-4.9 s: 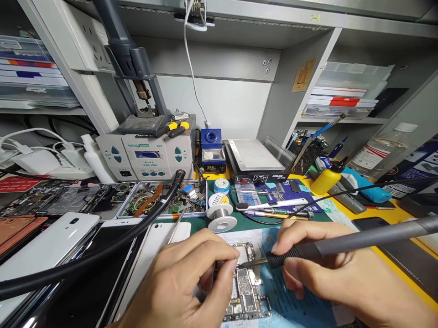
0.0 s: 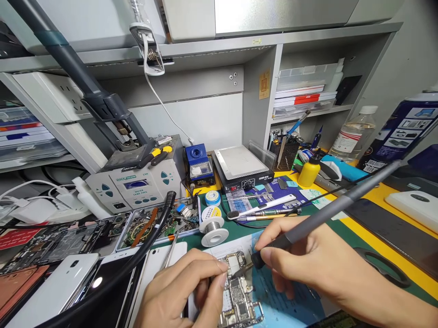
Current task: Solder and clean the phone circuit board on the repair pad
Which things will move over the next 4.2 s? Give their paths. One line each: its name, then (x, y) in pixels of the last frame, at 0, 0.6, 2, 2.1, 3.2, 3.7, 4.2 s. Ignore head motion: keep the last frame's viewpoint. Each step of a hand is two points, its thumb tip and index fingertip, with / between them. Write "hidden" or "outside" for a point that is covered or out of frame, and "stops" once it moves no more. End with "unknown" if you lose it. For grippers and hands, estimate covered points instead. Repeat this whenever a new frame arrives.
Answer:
grey soldering iron: (298, 232) (295, 234) (292, 228) (290, 227) (215, 137) (195, 145) (194, 155)
left hand: (217, 272)/(227, 274) (217, 272)/(228, 274) (218, 268)/(225, 266) (219, 265)/(226, 274) (156, 254)/(168, 271) unknown
right hand: (260, 261)/(262, 258) (262, 266)/(260, 259) (255, 246)/(263, 253) (252, 237)/(260, 247) (198, 141)/(204, 140) (183, 150)/(190, 148) (191, 176)/(195, 175)

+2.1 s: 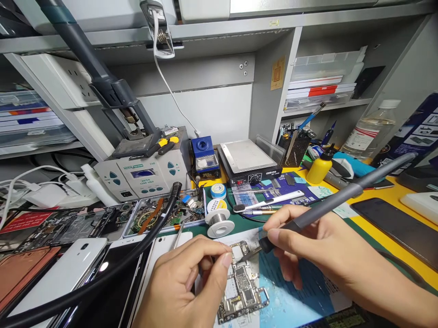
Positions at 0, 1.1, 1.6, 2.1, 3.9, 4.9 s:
grey soldering iron: (302, 221) (226, 128) (205, 135) (204, 145) stops
black-handled scissors: (390, 261) (390, 261) (390, 261) (390, 261) outside hidden
left hand: (227, 255)/(233, 264) (167, 239)/(178, 258) unknown
right hand: (262, 229)/(270, 240) (207, 131)/(212, 131) (190, 141)/(197, 139) (198, 167)/(202, 166) outside unknown

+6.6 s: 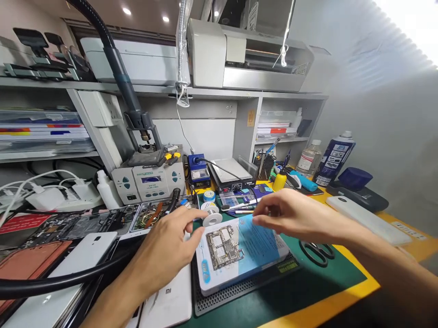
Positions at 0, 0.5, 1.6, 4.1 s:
white spool of solder wire: (211, 215) (204, 213) (201, 207) hidden
left hand: (202, 225)/(206, 220) (197, 214)/(203, 212) (196, 210)/(204, 204) unknown
right hand: (256, 220)/(259, 227) (210, 213)/(216, 227) (233, 190)/(239, 197) (222, 222)/(225, 223)

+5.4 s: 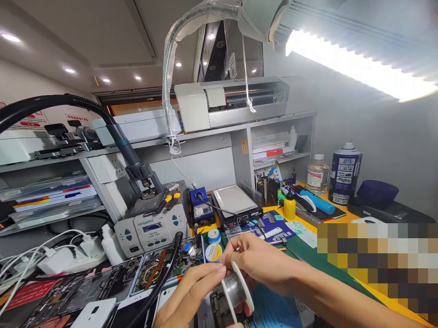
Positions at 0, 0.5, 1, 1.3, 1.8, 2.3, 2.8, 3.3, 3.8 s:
white spool of solder wire: hidden hidden (205, 260) (200, 253) (208, 263) (214, 282) (212, 260) (211, 263) (211, 264)
right hand: (224, 267)/(225, 266) (218, 237)/(225, 244) (208, 263)/(221, 277) (209, 270)/(219, 287) (222, 272)/(221, 285) (221, 273)/(222, 286) (219, 254)/(225, 264) (216, 259)/(225, 268) (222, 265)/(230, 271)

